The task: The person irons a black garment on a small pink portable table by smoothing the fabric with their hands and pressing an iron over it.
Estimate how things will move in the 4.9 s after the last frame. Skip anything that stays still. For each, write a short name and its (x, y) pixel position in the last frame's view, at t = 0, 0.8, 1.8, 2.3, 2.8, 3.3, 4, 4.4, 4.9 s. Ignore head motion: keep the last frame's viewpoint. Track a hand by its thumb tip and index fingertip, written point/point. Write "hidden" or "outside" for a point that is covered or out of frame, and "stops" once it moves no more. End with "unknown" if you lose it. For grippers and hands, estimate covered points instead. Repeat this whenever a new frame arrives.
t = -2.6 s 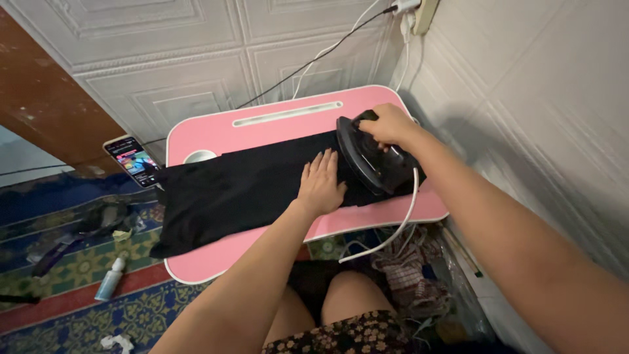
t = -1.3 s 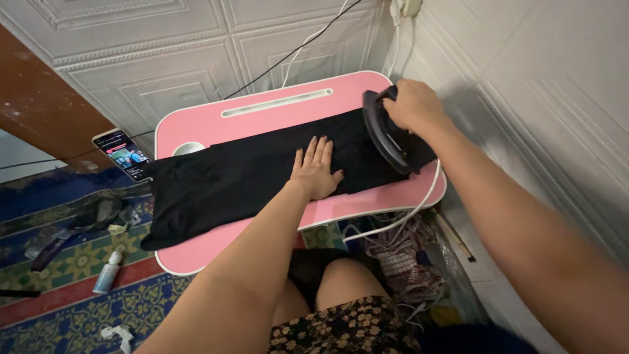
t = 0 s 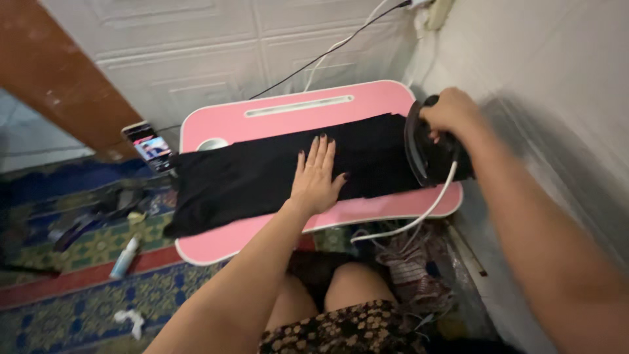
black clothes iron: (432, 144) (227, 187) (222, 200) (231, 205) (226, 206) (229, 205) stops
black garment: (293, 173) (316, 168) (314, 176) (320, 162) (325, 165) (322, 164) stops
left hand: (342, 177)/(328, 140) (192, 224)/(161, 212) (178, 231)/(179, 221) (184, 229)/(181, 223) (185, 234)/(174, 230) (186, 229)/(175, 228) (183, 231)/(177, 231) (186, 228)/(177, 229) (180, 236)/(174, 236)
right hand: (418, 111)/(431, 124) (210, 160)/(218, 166) (215, 196)/(216, 180) (208, 216)/(225, 193) (185, 193)/(217, 189) (186, 193)/(220, 190) (186, 194)/(219, 188) (188, 194)/(220, 186) (187, 187)/(214, 176)

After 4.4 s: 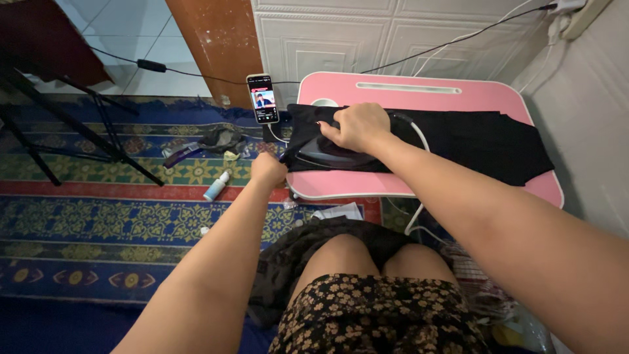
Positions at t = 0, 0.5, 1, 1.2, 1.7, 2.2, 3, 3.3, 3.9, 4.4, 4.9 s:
black clothes iron: (352, 148) (354, 144) (415, 141) (412, 151) (410, 152) (412, 151) (410, 151) (423, 138) (421, 135) (381, 101) (352, 109)
black garment: (423, 143) (423, 139) (416, 144) (416, 144) (416, 144) (416, 144) (416, 144) (416, 144) (416, 144) (392, 148) (393, 153)
left hand: (283, 167)/(274, 166) (281, 170)/(275, 169) (338, 173)/(336, 149) (342, 175)/(338, 153) (348, 163)/(329, 134) (347, 165)/(321, 137) (338, 169)/(321, 142) (344, 176)/(342, 158) (382, 187)/(385, 172) (300, 128)/(281, 117) (291, 115)/(280, 118)
right hand: (321, 127)/(344, 129) (326, 118)/(344, 118) (389, 112)/(404, 113) (386, 126)/(406, 130) (383, 128)/(406, 132) (385, 125)/(409, 131) (379, 133)/(407, 132) (403, 106)/(417, 106) (395, 126)/(410, 117) (363, 88)/(373, 82) (333, 101)/(342, 92)

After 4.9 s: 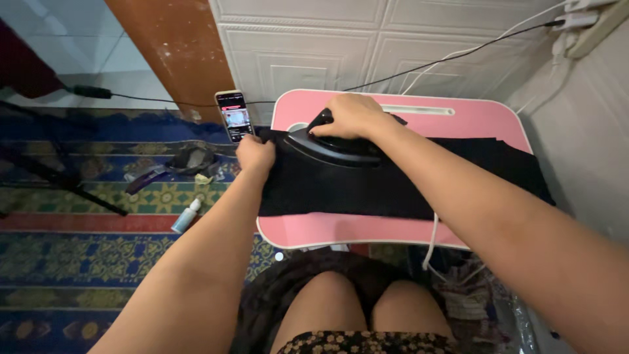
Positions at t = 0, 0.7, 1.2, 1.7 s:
black clothes iron: (339, 144) (342, 143) (428, 132) (439, 149)
black garment: (385, 179) (392, 180) (399, 181) (399, 181)
left hand: (273, 141)/(261, 143) (272, 144)/(256, 130) (344, 164)/(345, 145) (354, 167)/(352, 149)
right hand: (316, 137)/(327, 123) (313, 136)/(337, 120) (402, 117)/(423, 106) (408, 136)/(434, 125)

